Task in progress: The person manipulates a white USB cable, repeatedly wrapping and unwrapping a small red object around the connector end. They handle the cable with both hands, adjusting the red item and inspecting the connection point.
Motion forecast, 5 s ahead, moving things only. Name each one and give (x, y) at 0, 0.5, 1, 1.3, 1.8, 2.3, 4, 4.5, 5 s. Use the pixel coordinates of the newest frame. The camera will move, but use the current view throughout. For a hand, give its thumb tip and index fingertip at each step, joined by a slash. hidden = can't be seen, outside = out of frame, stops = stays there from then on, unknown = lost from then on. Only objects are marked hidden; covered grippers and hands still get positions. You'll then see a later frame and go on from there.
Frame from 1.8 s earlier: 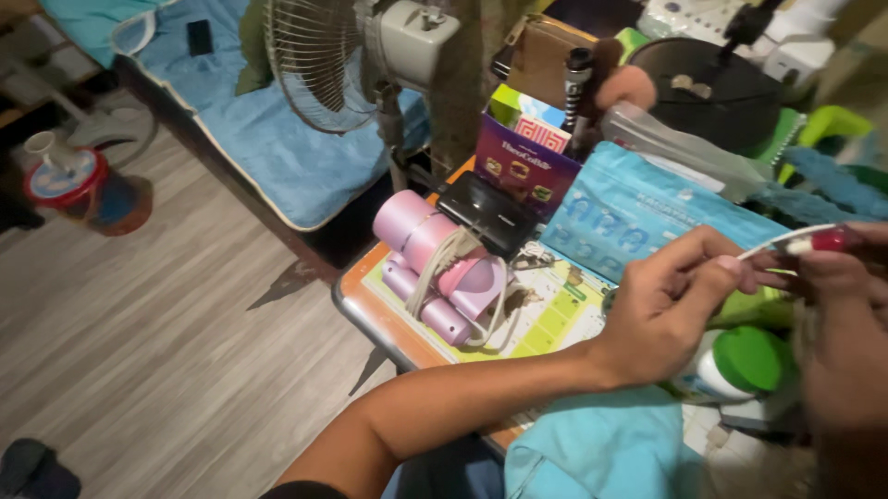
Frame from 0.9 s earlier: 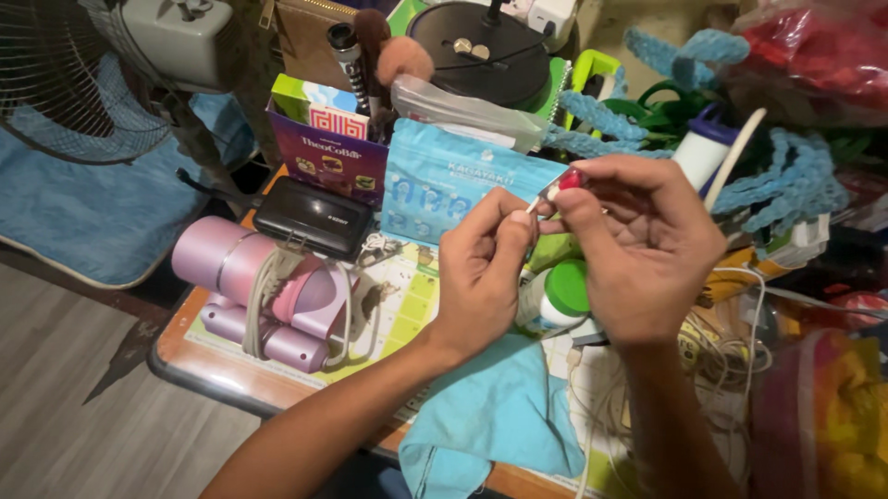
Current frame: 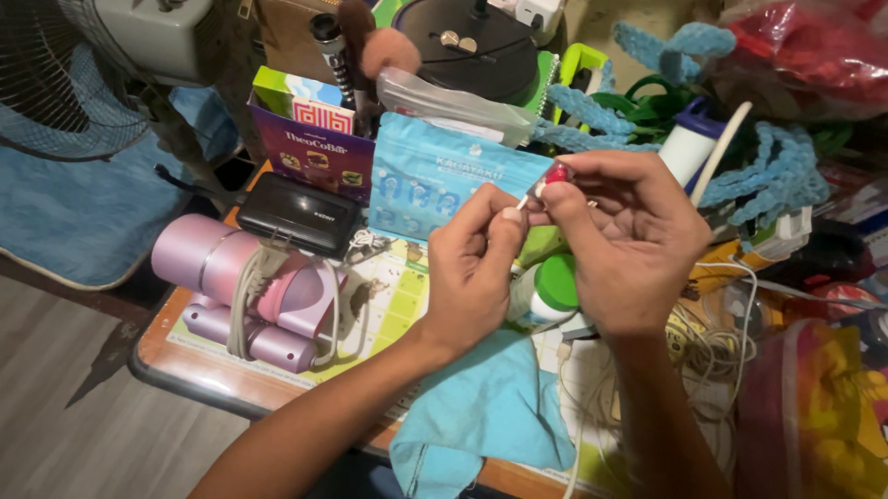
white USB cable: (527, 198) (615, 151) (637, 212) (600, 275) (604, 275) (598, 281) (692, 496) outside outside
small red and clear object: (554, 177) (570, 233) hidden hidden hidden hidden hidden hidden hidden
coiled beige cable bundle: (698, 341) (698, 341) (698, 341) (698, 341) (802, 347) outside hidden outside (679, 352)
left hand: (514, 212)/(526, 230) (541, 196)/(544, 225) (558, 261)/(560, 271) (562, 302)/(557, 303) (549, 306)/(547, 304) (541, 303)/(540, 300) (779, 322)/(777, 280) (655, 290)/(675, 288) (640, 441)/(685, 403)
right hand: (561, 183)/(575, 159) (624, 275)/(638, 249) (652, 374)/(663, 352) (700, 366)/(717, 336) (783, 361)/(807, 357) outside unknown

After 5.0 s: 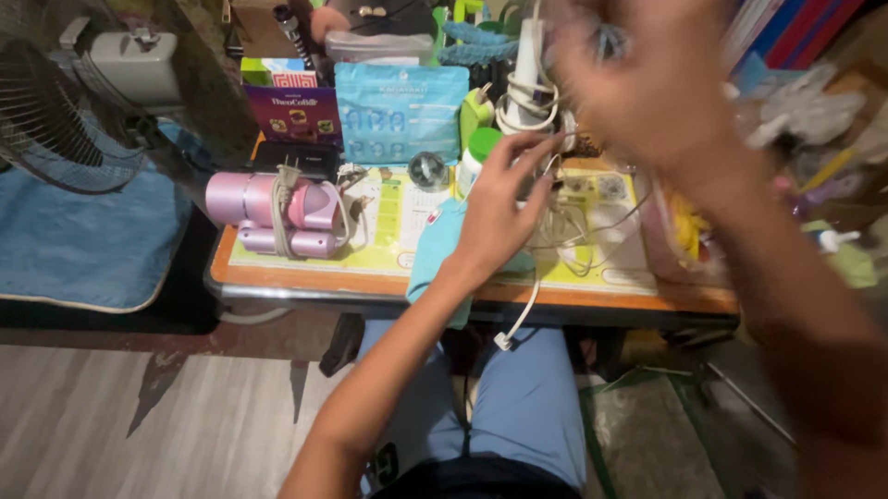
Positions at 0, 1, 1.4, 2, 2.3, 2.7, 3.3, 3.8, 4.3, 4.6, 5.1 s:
white USB cable: (562, 222) (544, 175) (544, 175) (543, 140) (538, 133) (508, 93) (499, 85) (476, 71) (480, 81) stops
small red and clear object: hidden (444, 223) (444, 223) (444, 223) (444, 223) (444, 223) hidden hidden (506, 106) (509, 110) (504, 119)
coiled beige cable bundle: (542, 125) (99, 251) hidden hidden hidden hidden hidden hidden hidden hidden hidden
left hand: (545, 186)/(554, 143) (388, 236)/(398, 223) (400, 231)/(405, 220) (474, 201)/(473, 184) (492, 180)/(490, 174) (461, 122)/(463, 114) (466, 114)/(470, 104) (464, 96)/(466, 105) (469, 112)/(476, 125) (474, 111)/(481, 128) (477, 111)/(485, 127)

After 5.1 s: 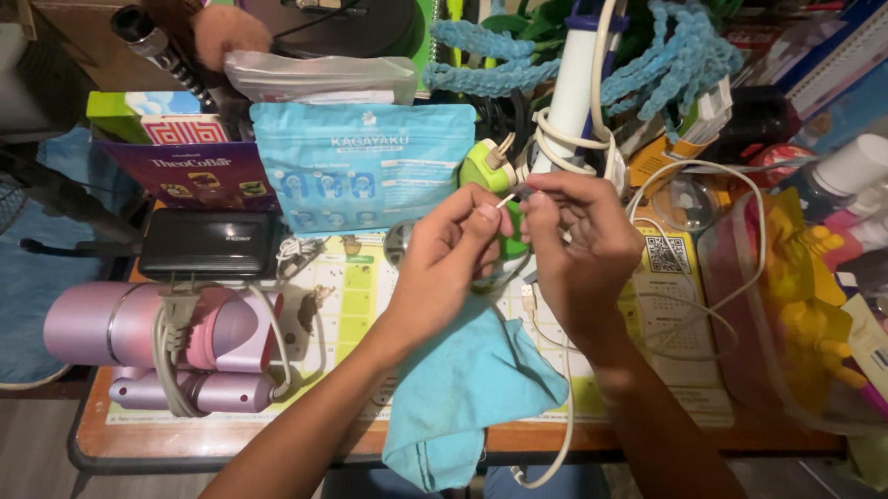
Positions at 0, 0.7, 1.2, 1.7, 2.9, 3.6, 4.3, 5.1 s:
small red and clear object: (524, 193) (542, 185) (564, 185) (568, 170) (526, 199) (521, 200) stops
right hand: (537, 200)/(543, 178) (533, 199)/(551, 166) (552, 195)/(573, 164) (569, 190)/(586, 164) (532, 209)/(544, 186) (531, 210)/(540, 193) stops

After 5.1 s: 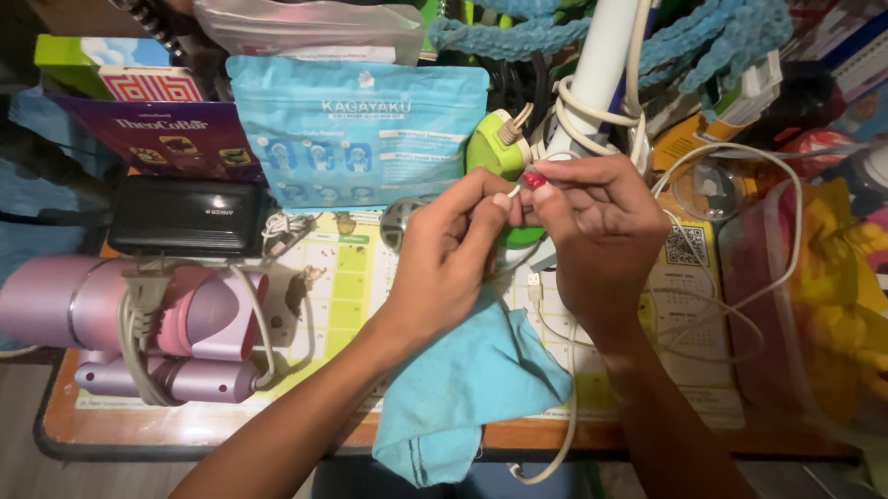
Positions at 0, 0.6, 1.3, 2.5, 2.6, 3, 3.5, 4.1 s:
white USB cable: (516, 190) (523, 172) (525, 166) (532, 186) stops
small red and clear object: (533, 180) (547, 172) (552, 181) (541, 185) (541, 184) (543, 185) (534, 192) (540, 189)
left hand: (503, 199)/(514, 219) (500, 195)/(512, 215) (492, 191)/(505, 215) (516, 211)/(515, 207) (515, 212)/(514, 209) (515, 213)/(515, 213) (514, 209)/(515, 215) (504, 201)/(517, 227)
right hand: (545, 188)/(552, 171) (566, 177)/(565, 167) (572, 179)/(556, 166) (552, 191)/(565, 184) (553, 193)/(563, 185) (554, 194)/(566, 188) (549, 200)/(556, 193) (552, 196)/(566, 190)

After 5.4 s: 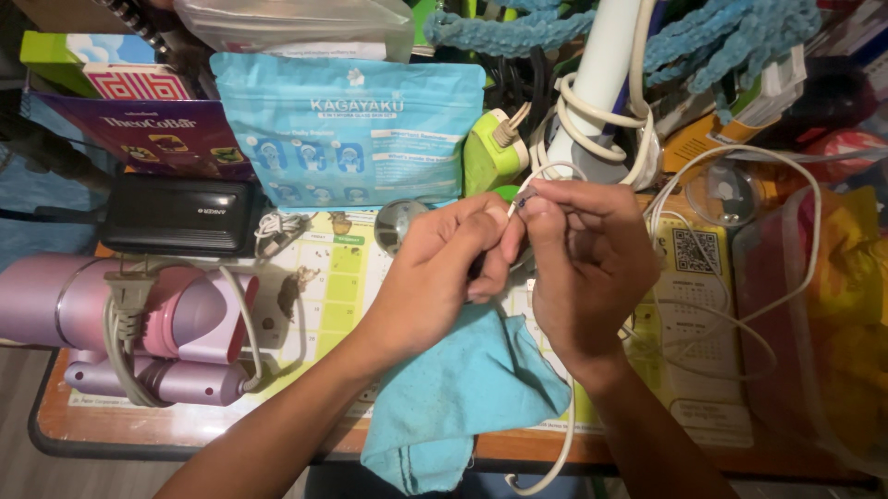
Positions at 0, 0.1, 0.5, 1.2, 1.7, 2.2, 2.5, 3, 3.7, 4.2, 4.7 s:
white USB cable: (524, 187) (527, 188) (520, 185) (509, 170) (504, 172) (530, 190) stops
left hand: (495, 211)/(503, 257) (495, 210)/(502, 257) (498, 217)/(505, 258) (486, 208)/(487, 216) (476, 203)/(480, 224) (494, 216)/(508, 250) (493, 215)/(507, 252) (494, 215)/(505, 257) (499, 218)/(508, 257) (494, 219)/(496, 260) (493, 218)/(494, 261)
right hand: (542, 204)/(555, 192) (545, 204)/(561, 192) (538, 205)/(551, 190) (558, 197)/(569, 179) (539, 202)/(548, 183) (550, 202)/(570, 188) (549, 203)/(568, 191) (542, 203)/(556, 191) (550, 199)/(566, 196) (542, 205)/(560, 199) (534, 210)/(550, 200)

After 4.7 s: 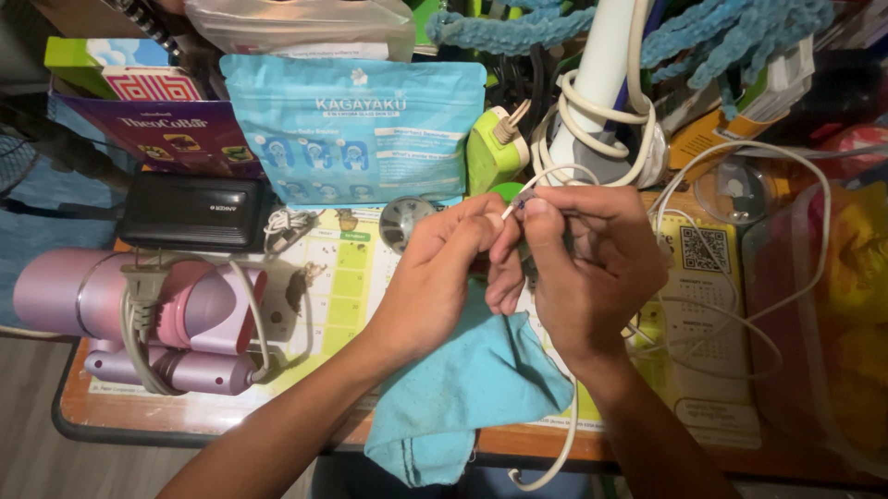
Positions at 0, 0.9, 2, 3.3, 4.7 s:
small red and clear object: (526, 198) (532, 201) (534, 200) (558, 201) (560, 213)
left hand: (495, 214)/(496, 258) (501, 218)/(503, 258) (509, 230)/(512, 252) (489, 212)/(500, 208) (497, 223)/(497, 195)
right hand: (536, 207)/(552, 197) (550, 211)/(566, 207) (549, 208)/(568, 203) (575, 201)/(564, 189) (530, 211)/(529, 204)

